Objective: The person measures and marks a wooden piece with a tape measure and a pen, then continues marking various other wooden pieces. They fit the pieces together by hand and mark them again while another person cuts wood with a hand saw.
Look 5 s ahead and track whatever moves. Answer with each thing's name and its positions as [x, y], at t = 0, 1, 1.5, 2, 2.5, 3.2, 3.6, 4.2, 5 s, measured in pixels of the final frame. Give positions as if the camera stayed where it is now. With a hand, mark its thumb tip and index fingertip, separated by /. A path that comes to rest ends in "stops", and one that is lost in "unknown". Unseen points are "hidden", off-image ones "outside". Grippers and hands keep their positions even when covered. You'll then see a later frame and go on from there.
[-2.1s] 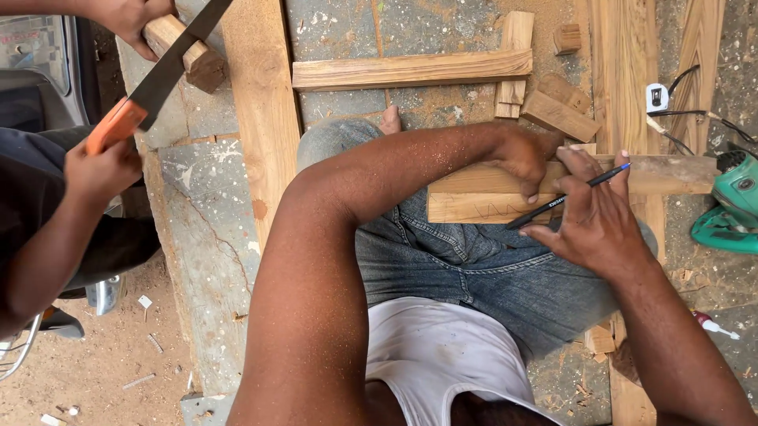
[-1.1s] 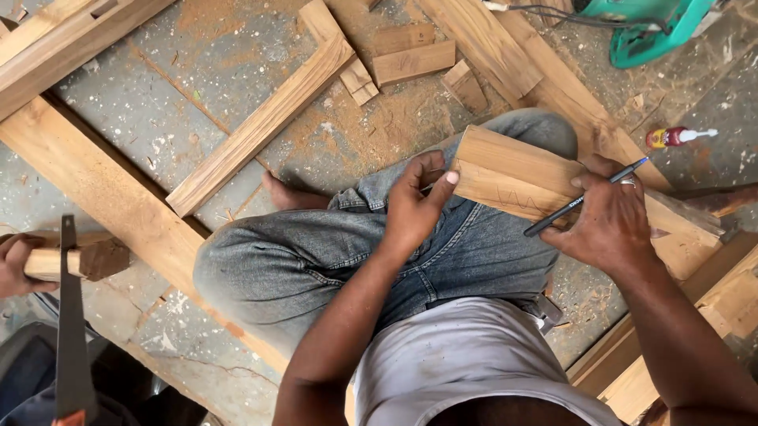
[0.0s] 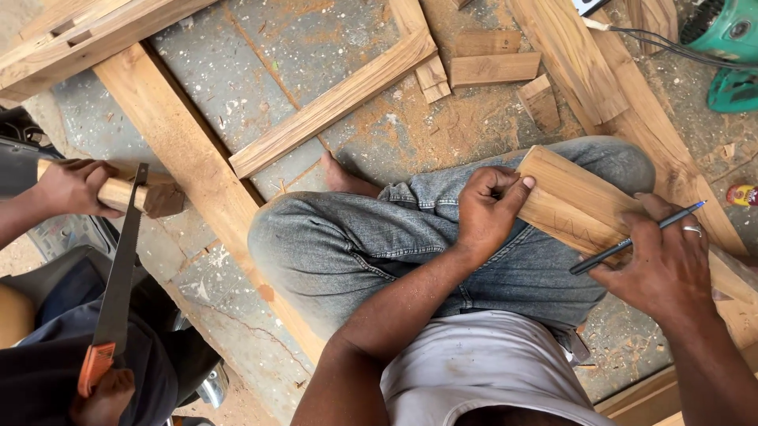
black pen with blue end: [637, 238] [613, 236] [617, 226] [621, 216] [625, 218] [460, 96] [399, 86] [392, 82] [392, 85]
tapered wooden piece paired with a short block: [628, 227] [598, 193] [590, 199] [583, 203] [613, 213] [461, 88] [400, 80] [396, 75] [396, 76]
narrow grained wooden slat: [333, 103] [333, 103] [328, 144] [319, 103] [338, 104] [283, 144] stops
left hand: [529, 181]/[514, 189] [513, 167]/[505, 174] [357, 136]/[338, 117] [336, 95]/[332, 83] [349, 109]/[346, 86] [259, 82]/[236, 66] [279, 112]/[271, 115] [323, 122]/[306, 127] [325, 124]/[308, 129]
right hand: [591, 271]/[628, 217] [593, 244]/[631, 201] unknown

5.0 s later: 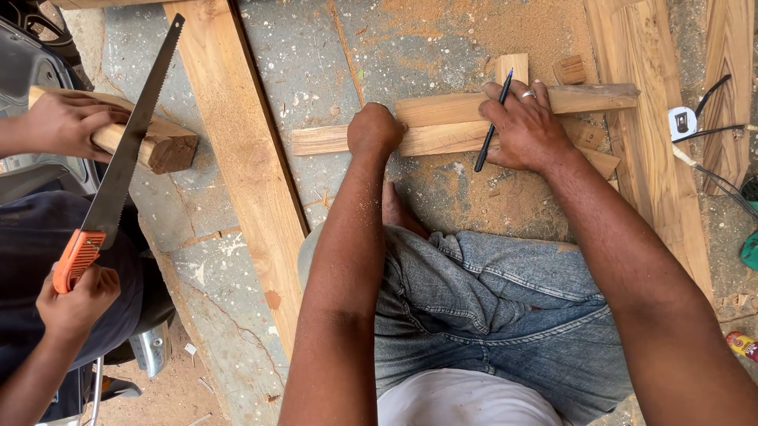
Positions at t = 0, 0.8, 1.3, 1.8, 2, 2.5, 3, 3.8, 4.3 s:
black pen with blue end: [494, 121] [486, 117] [497, 111] [534, 122] [599, 103] [554, 137] [545, 135] [545, 136] [556, 136]
tapered wooden piece paired with a short block: [500, 112] [486, 110] [481, 118] [473, 111] [483, 117] [490, 117] stops
left hand: [404, 128]/[383, 125] [462, 135]/[452, 88] [467, 137]/[463, 97] [471, 126]/[470, 98] [472, 129]/[471, 102] [443, 149]/[455, 104] stops
right hand: [488, 157]/[486, 112] [475, 155]/[477, 112] [479, 158]/[483, 100] [525, 129]/[541, 102] [590, 105]/[581, 97] [523, 131]/[519, 124] [511, 133]/[510, 126] [510, 133]/[509, 126] [521, 133]/[520, 127]

